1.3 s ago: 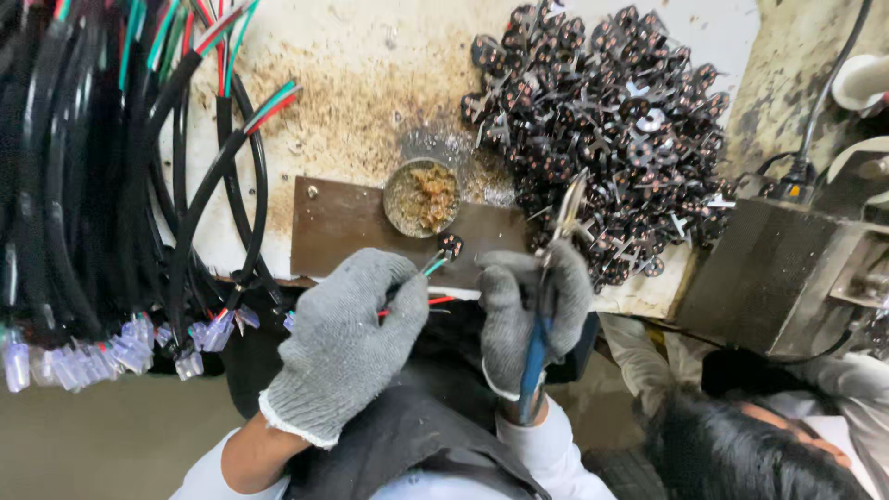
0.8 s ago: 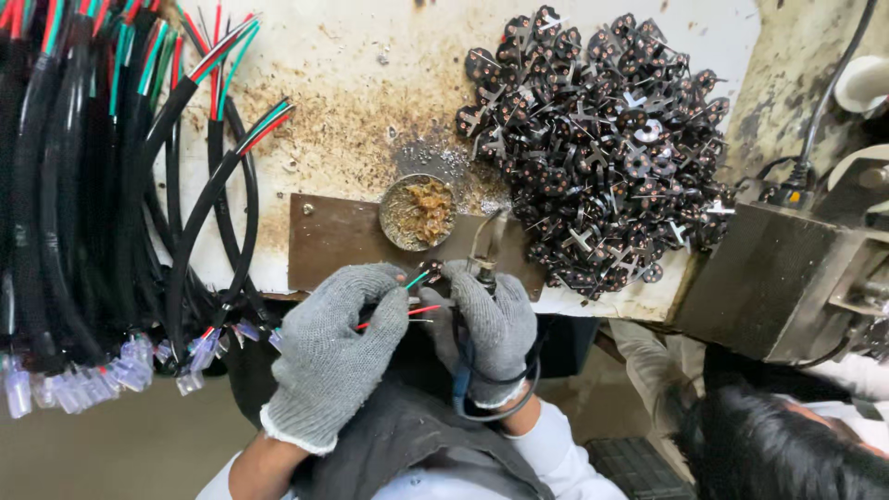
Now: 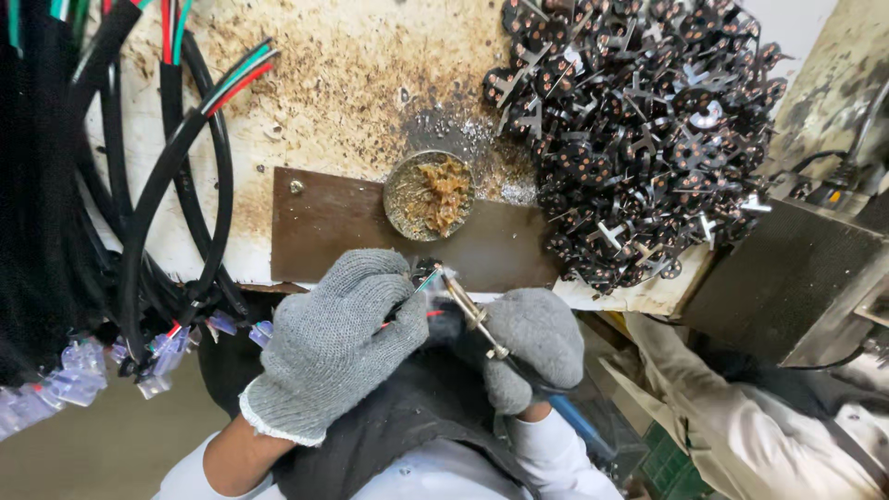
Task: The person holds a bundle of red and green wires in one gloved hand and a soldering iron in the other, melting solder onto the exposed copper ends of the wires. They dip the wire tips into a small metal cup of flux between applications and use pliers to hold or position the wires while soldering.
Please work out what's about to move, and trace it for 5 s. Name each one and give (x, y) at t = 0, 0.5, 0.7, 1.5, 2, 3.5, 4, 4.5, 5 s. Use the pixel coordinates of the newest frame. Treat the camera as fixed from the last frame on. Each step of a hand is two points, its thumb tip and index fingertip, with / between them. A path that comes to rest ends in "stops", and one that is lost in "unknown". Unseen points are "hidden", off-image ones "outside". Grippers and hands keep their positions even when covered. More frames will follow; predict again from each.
blue-handled soldering iron: (511, 364) (492, 360) (507, 359) (502, 358) (501, 359) (538, 304) (496, 344) (533, 335) (538, 312)
black cable with red, green and white wires and round connector: (407, 296) (407, 294) (408, 294) (408, 296) (410, 296) (408, 287) (406, 297) (441, 320) (404, 243)
left hand: (416, 306)/(404, 287) (421, 297)/(405, 288) (420, 300)/(402, 289) (422, 301)/(406, 289) (427, 297)/(409, 285) (426, 291)/(408, 282) (426, 338)/(426, 299) (444, 352)/(439, 333) (418, 254)/(401, 253)
right hand: (481, 351)/(486, 324) (463, 355)/(475, 337) (465, 355)/(472, 331) (470, 357)/(480, 323) (469, 342)/(477, 318) (498, 285)/(495, 277) (467, 308)/(466, 292) (461, 336)/(521, 294) (477, 283)/(519, 279)

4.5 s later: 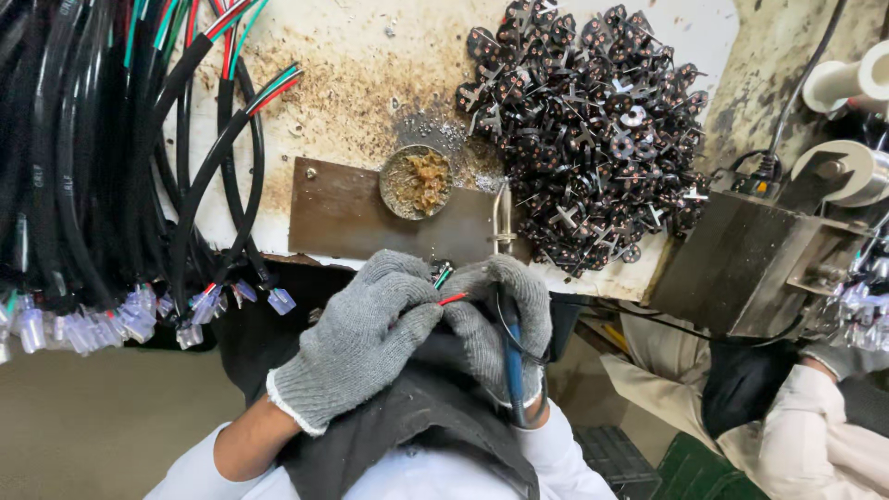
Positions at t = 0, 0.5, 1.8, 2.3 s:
blue-handled soldering iron: (507, 306) (511, 287) (479, 292) (500, 346)
black cable with red, green and white wires and round connector: (428, 292) (395, 222) (401, 261) (403, 265)
left hand: (430, 316)/(425, 300) (406, 231)/(393, 229) (409, 268)/(396, 258) (412, 272)/(397, 263)
right hand: (447, 311)/(494, 269) (461, 267)/(492, 256) (458, 279)/(469, 254) (468, 327)/(471, 308)

